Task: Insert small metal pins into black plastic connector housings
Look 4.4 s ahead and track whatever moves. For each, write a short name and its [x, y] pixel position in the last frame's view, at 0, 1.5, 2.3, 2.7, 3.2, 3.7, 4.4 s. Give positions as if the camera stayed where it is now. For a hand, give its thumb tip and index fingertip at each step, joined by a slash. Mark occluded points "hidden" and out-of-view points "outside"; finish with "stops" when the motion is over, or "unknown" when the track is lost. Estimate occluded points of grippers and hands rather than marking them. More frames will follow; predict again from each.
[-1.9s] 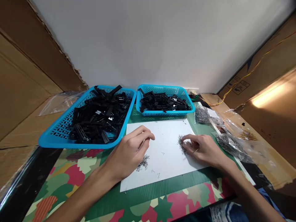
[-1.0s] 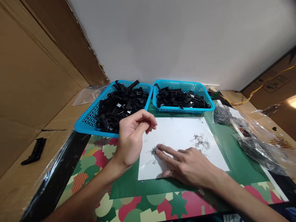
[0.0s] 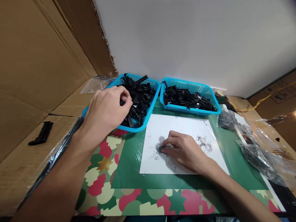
black plastic connector housing: hidden hidden [154, 108] [177, 132] [182, 139] [184, 144] [184, 142]
thin metal pick tool: hidden [172, 153] [182, 148] [186, 147] [192, 146] [199, 146] hidden
left hand: [130, 97]/[131, 100] [127, 98]/[126, 98] [159, 106]/[160, 110] [181, 131]/[184, 126] [185, 144]/[188, 150] [193, 150]/[190, 157] [185, 152]/[187, 139]
right hand: [165, 150]/[162, 149] [164, 150]/[160, 150] [174, 145]/[171, 147] [219, 144]/[218, 149] [212, 155]/[210, 158] [192, 150]/[192, 154] [200, 142]/[202, 150]

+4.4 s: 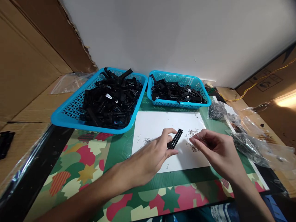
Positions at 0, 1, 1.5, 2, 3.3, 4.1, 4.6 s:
black plastic connector housing: [175, 139] [170, 138] [169, 140] [167, 137] stops
left hand: [176, 151]/[178, 137] [171, 146]/[175, 144] [167, 146]/[171, 149] [166, 143]/[168, 147] [170, 142]/[172, 140] stops
right hand: [191, 138]/[193, 146] [174, 133]/[179, 139] [175, 133]/[178, 138] [171, 131]/[176, 135] [171, 128]/[178, 135] [177, 125]/[171, 125] [173, 121]/[176, 124]

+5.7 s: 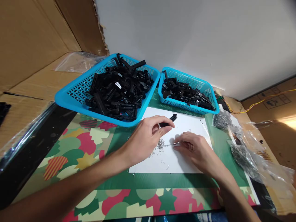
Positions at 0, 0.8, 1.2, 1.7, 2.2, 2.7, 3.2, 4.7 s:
black plastic connector housing: [169, 121] [167, 130] [169, 122] [178, 123] [177, 123] [178, 123] [178, 122] [178, 126]
thin metal pick tool: [174, 144] [187, 137] [192, 139] [198, 143] [189, 146] [183, 148] [183, 150] [192, 146]
left hand: [173, 127]/[175, 129] [179, 130]/[176, 141] [171, 129]/[173, 133] [167, 131]/[174, 127] [164, 129]/[172, 132] [167, 131]/[173, 133] [166, 130]/[174, 133] [168, 133]/[173, 133]
right hand: [175, 145]/[172, 146] [179, 137]/[177, 137] [175, 133]/[175, 134] [184, 133]/[192, 144] [182, 137]/[185, 146] [183, 135]/[184, 146] [182, 135]/[184, 146] [182, 138]/[178, 135]

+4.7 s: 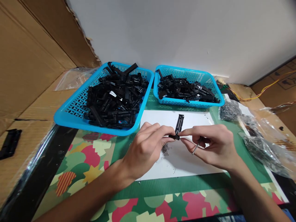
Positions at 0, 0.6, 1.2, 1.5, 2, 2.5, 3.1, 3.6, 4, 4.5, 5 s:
black plastic connector housing: [179, 127] [178, 132] [174, 131] [174, 132] [173, 131] [175, 130] [174, 131] [174, 130] stops
thin metal pick tool: [196, 148] [189, 144] [176, 136] [178, 135] [178, 135] [177, 139] [178, 137] [178, 136] [179, 131] [178, 129] [179, 133]
left hand: [169, 135]/[174, 135] [174, 137]/[175, 130] [168, 136]/[171, 134] [169, 137]/[172, 136] [168, 138]/[171, 136] [167, 136]/[170, 137] [168, 137]/[169, 142] [169, 137]/[170, 138] stops
right hand: [184, 140]/[179, 137] [184, 134]/[177, 136] [176, 136]/[170, 137] [176, 138]/[171, 139] [176, 137]/[170, 135] [173, 138]/[170, 138] [175, 139]/[177, 143] [172, 139]/[177, 144] [177, 135]/[172, 134] [179, 128]/[173, 129] [175, 136]/[173, 139]

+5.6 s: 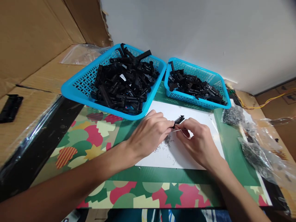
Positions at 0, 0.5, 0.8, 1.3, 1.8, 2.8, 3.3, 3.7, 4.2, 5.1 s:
black plastic connector housing: [178, 121] [178, 123] [177, 123] [177, 123] [177, 124] [176, 115] hidden hidden hidden hidden
thin metal pick tool: [178, 130] [201, 114] [192, 115] [189, 118] [187, 119] hidden hidden hidden hidden hidden
left hand: [171, 128]/[173, 130] [173, 128]/[172, 132] [173, 129]/[172, 132] [173, 128]/[172, 131] [172, 130]/[171, 132] [174, 126]/[176, 123] [151, 96]/[157, 92] [135, 86]/[133, 88] [153, 75]/[145, 77] [189, 120]/[183, 127]
right hand: [180, 130]/[176, 134] [191, 117]/[187, 115] [181, 118]/[183, 120] [179, 120]/[181, 123] [179, 121]/[178, 124] [181, 126]/[178, 128] [203, 81]/[201, 94] [189, 115]/[188, 116] [176, 140]/[173, 144] [185, 129]/[183, 124]

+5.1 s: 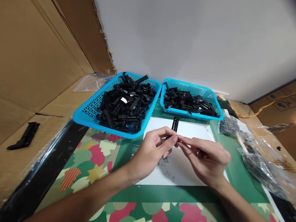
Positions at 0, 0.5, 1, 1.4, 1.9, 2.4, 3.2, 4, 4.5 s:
black plastic connector housing: [174, 126] [173, 137] [176, 138] [175, 138] [175, 138] [176, 139] [177, 139] [177, 140] [176, 136]
thin metal pick tool: hidden hidden hidden hidden hidden hidden [190, 129] [188, 135] hidden
left hand: [182, 137]/[179, 144] [174, 142]/[178, 136] [174, 145]/[178, 144] [174, 145]/[179, 141] [174, 143]/[180, 141] [174, 144]/[180, 143] [173, 145]/[180, 145] [175, 146]/[181, 146] [176, 147]/[179, 139]
right hand: [181, 145]/[178, 141] [187, 132]/[187, 137] [181, 136]/[181, 141] [180, 135]/[180, 140] [179, 135]/[179, 142] [188, 127]/[186, 128] [183, 130]/[184, 134] [183, 136]/[181, 138] [186, 139]/[184, 140]

